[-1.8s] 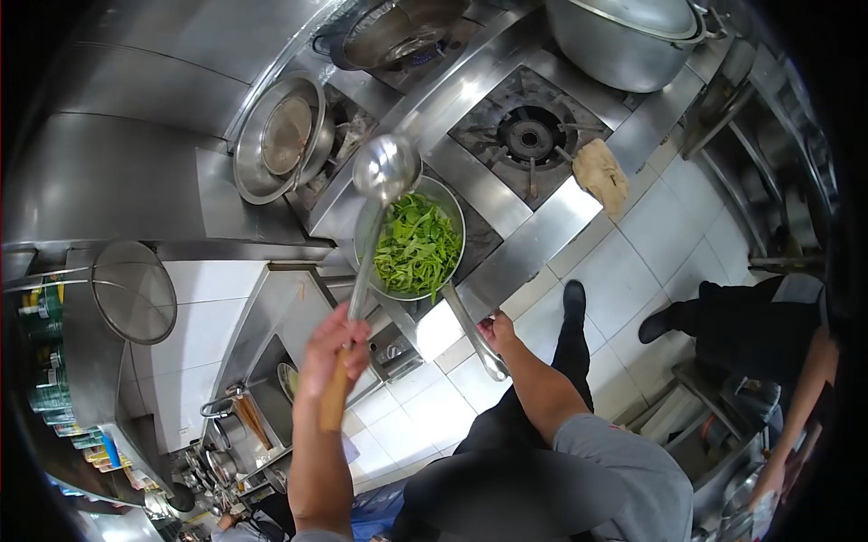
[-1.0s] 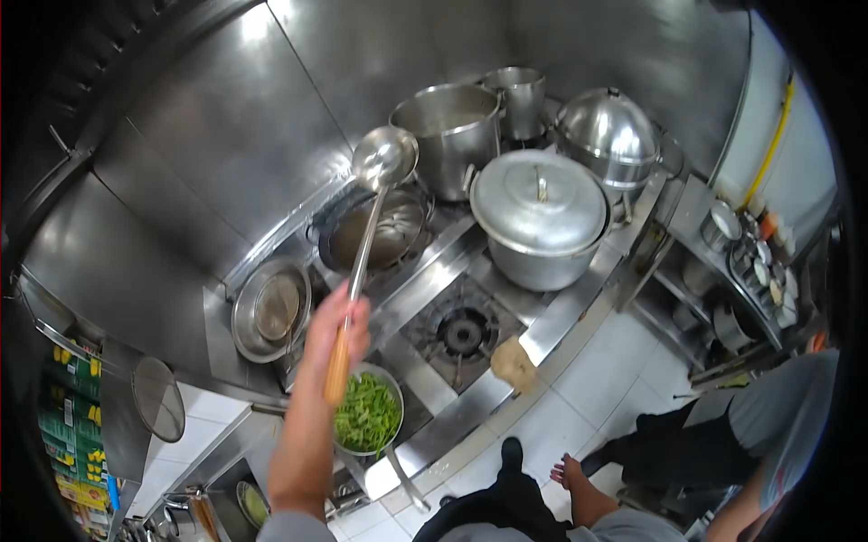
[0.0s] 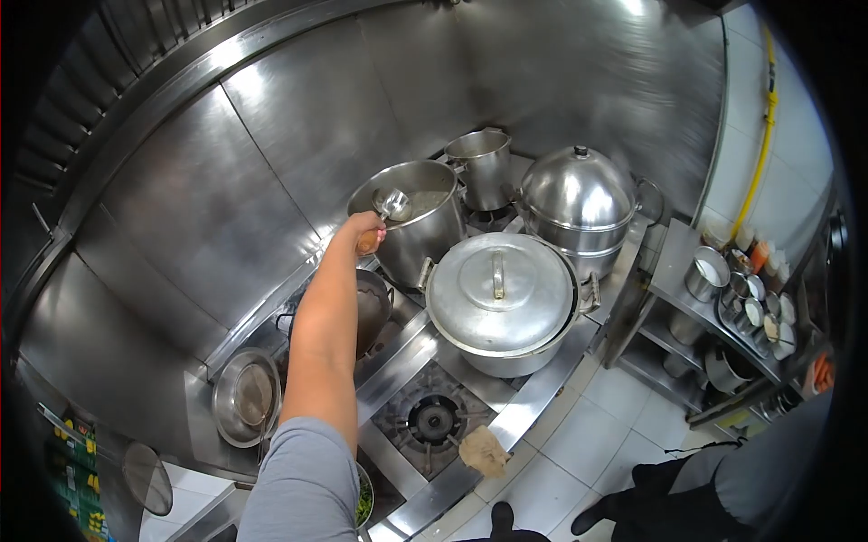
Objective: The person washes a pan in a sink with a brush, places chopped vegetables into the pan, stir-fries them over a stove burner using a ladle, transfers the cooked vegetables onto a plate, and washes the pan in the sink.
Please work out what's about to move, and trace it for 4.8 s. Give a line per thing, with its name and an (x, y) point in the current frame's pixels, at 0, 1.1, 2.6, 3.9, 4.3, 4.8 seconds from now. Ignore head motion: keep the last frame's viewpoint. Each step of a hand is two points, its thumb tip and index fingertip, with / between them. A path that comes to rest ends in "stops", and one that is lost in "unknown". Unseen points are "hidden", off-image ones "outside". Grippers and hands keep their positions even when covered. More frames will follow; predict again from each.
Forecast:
steel ladle with wooden handle: (384, 213) outside outside outside outside outside
steel frying pan: (362, 496) (362, 496) (338, 494) (348, 499) (348, 499) (338, 499)
chopped green vegetables: (364, 499) (364, 499) (346, 492) (353, 498) (353, 498) (343, 501)
left hand: (386, 228)/(382, 229) outside outside outside outside outside
right hand: (576, 540)/outside outside outside (407, 533)/(403, 535) (405, 535)/(403, 537) outside

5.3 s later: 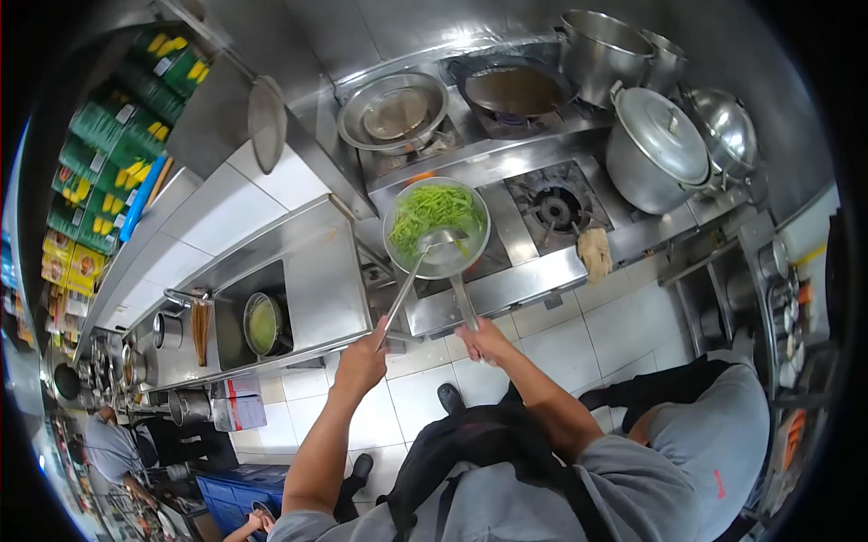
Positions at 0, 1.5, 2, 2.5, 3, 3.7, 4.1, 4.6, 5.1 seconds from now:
steel ladle with wooden handle: (406, 289) (425, 282) (408, 264) (405, 284) (426, 278) (438, 267) (416, 322) (417, 312) (414, 298)
steel frying pan: (437, 228) (447, 237) (448, 236) (447, 236) (447, 237) (445, 237) (452, 253) (443, 243) (446, 238)
chopped green vegetables: (434, 217) (452, 247) (456, 240) (433, 239) (444, 237) (452, 249) (443, 254) (433, 222) (438, 214)
left hand: (384, 350)/(384, 318) (407, 349)/(402, 323) (398, 324)/(395, 298) (383, 342)/(384, 316) (411, 339)/(408, 313) (429, 309)/(421, 284) (384, 389)/(383, 360) (386, 378)/(387, 351) (387, 369)/(384, 340)
right hand: (456, 332)/(465, 336) (479, 310)/(475, 323) (478, 312)/(477, 325) (484, 310)/(482, 322) (483, 310)/(482, 324) (483, 308)/(483, 322) (489, 357)/(493, 353) (483, 343)/(490, 340) (483, 333)/(490, 332)

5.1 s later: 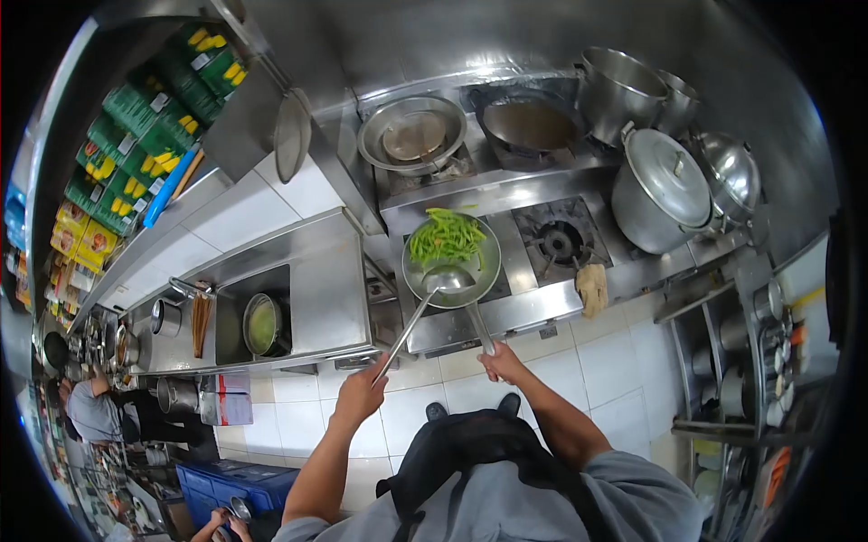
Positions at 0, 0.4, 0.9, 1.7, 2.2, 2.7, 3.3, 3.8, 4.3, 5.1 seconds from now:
steel ladle with wooden handle: (416, 316) (428, 308) (427, 291) (441, 288) (446, 290) (430, 284) (424, 299) (421, 295) (421, 291) (411, 310)
chopped green vegetables: (446, 238) (452, 263) (455, 266) (455, 266) (455, 266) (455, 266) (450, 264) (453, 267) (451, 281) (445, 253)
left hand: (384, 380)/(384, 353) (408, 363)/(407, 337) (404, 356)/(403, 332) (430, 350)/(420, 330) (441, 354)/(430, 336) (423, 325)/(419, 306) (397, 352)/(397, 329) (413, 345)/(405, 324) (394, 356)/(395, 330) (385, 366)/(385, 342)
right hand: (478, 356)/(485, 355) (477, 339)/(478, 344) (483, 339)/(472, 344) (595, 307)/(587, 306) (590, 307)/(590, 305) (516, 339)/(502, 352) (483, 339)/(477, 347) (482, 338)/(476, 347) (471, 348)/(475, 353) (464, 340)/(471, 341)

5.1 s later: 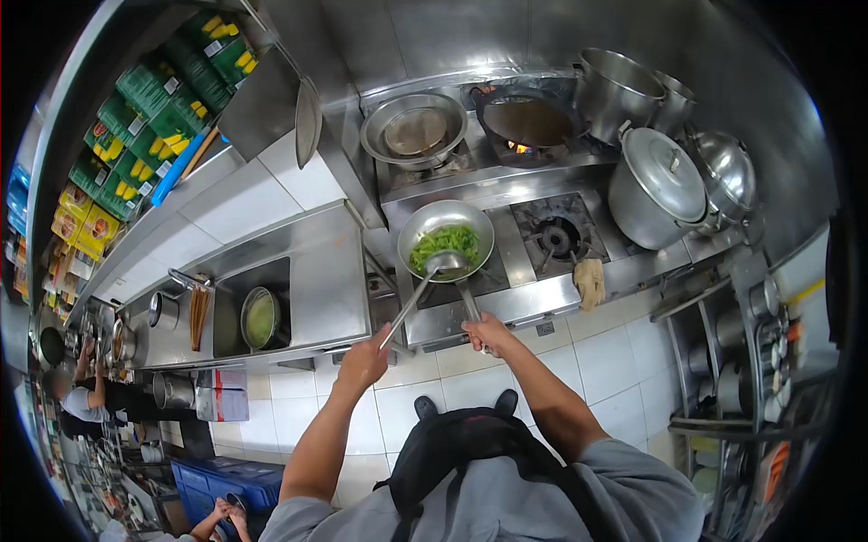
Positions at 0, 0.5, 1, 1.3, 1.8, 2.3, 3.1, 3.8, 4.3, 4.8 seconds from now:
steel ladle with wooden handle: (412, 298) (415, 290) (414, 284) (416, 282) (438, 286) (409, 287) (412, 278) (418, 332) (414, 318) (418, 304)
steel frying pan: (446, 241) (449, 243) (453, 245) (452, 252) (451, 251) (451, 251) (451, 251) (452, 268) (444, 254) (447, 241)
chopped green vegetables: (445, 245) (442, 228) (446, 218) (455, 260) (448, 256) (454, 255) (460, 258) (447, 281) (446, 260) (447, 249)
left hand: (386, 354)/(387, 330) (395, 346)/(394, 321) (388, 347)/(387, 321) (406, 344)/(401, 322) (413, 342)/(411, 320) (395, 336)/(394, 315) (391, 336)/(392, 314) (383, 386)/(386, 360) (388, 369)/(389, 343) (389, 358)/(390, 334)
right hand: (465, 329)/(472, 330) (468, 340)/(475, 342) (472, 344)/(480, 345) (468, 337)/(475, 339) (479, 324)/(475, 338) (478, 326)/(478, 339) (480, 327)/(481, 340) (474, 367)/(484, 370) (472, 348)/(479, 348) (472, 334)/(480, 335)

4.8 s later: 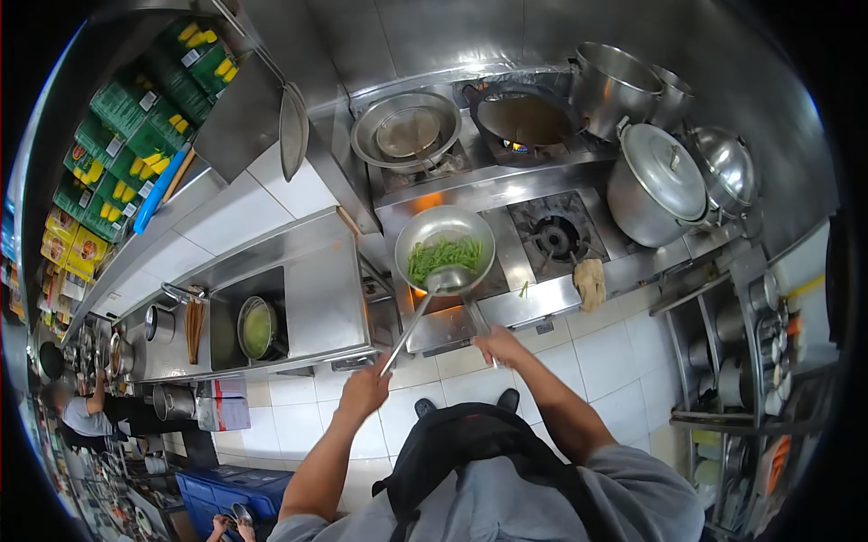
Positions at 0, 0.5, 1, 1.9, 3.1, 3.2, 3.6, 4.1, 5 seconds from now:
steel ladle with wooden handle: (416, 316) (417, 291) (434, 286) (428, 273) (404, 303) (402, 292) (408, 300) (415, 294) (436, 298)
chopped green vegetables: (445, 257) (460, 256) (459, 254) (452, 257) (431, 252) (424, 232) (435, 252) (450, 265) (449, 263)
left hand: (389, 372)/(389, 348) (401, 363)/(397, 340) (413, 345)/(412, 322) (409, 320)/(405, 299) (378, 362)/(377, 338) (377, 357)/(376, 333) (382, 361)/(381, 337) (409, 360)/(402, 339) (414, 360)/(412, 336)
right hand: (472, 343)/(481, 345) (470, 348)/(477, 349) (526, 292)/(534, 294) (471, 340)/(476, 346) (454, 343)/(463, 344) (459, 353)/(468, 355) (455, 337)/(464, 337) (463, 347)/(469, 346) (478, 335)/(479, 346)

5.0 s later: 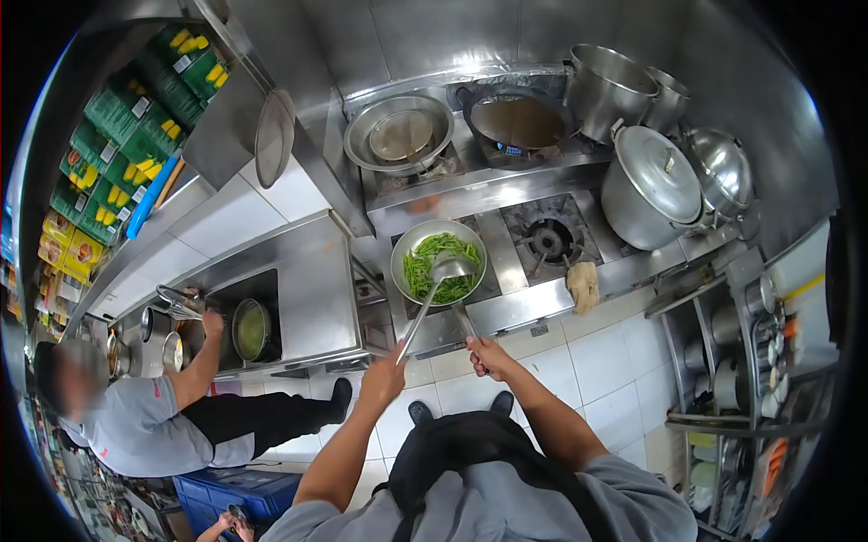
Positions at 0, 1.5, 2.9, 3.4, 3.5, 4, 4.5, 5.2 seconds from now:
steel ladle with wooden handle: (426, 302) (411, 335) (399, 306) (409, 294) (424, 299) (406, 313) (413, 304) (410, 322)
chopped green vegetables: (439, 267) (441, 280) (437, 258) (440, 273) (438, 265) (440, 261) (424, 278) (432, 253)
left hand: (404, 363)/(402, 339) (381, 394)/(382, 372) (377, 372)/(373, 351) (393, 350)/(391, 334) (397, 348)/(396, 329) (382, 360)/(382, 340) (380, 356)/(380, 337) (380, 379)/(380, 361)
right hand: (468, 339)/(469, 349) (466, 364)/(474, 365) (465, 357)/(471, 355) (471, 340)/(472, 350) (471, 338)/(472, 349) (468, 341)/(471, 350) (465, 343)/(470, 350) (473, 375)/(480, 377)

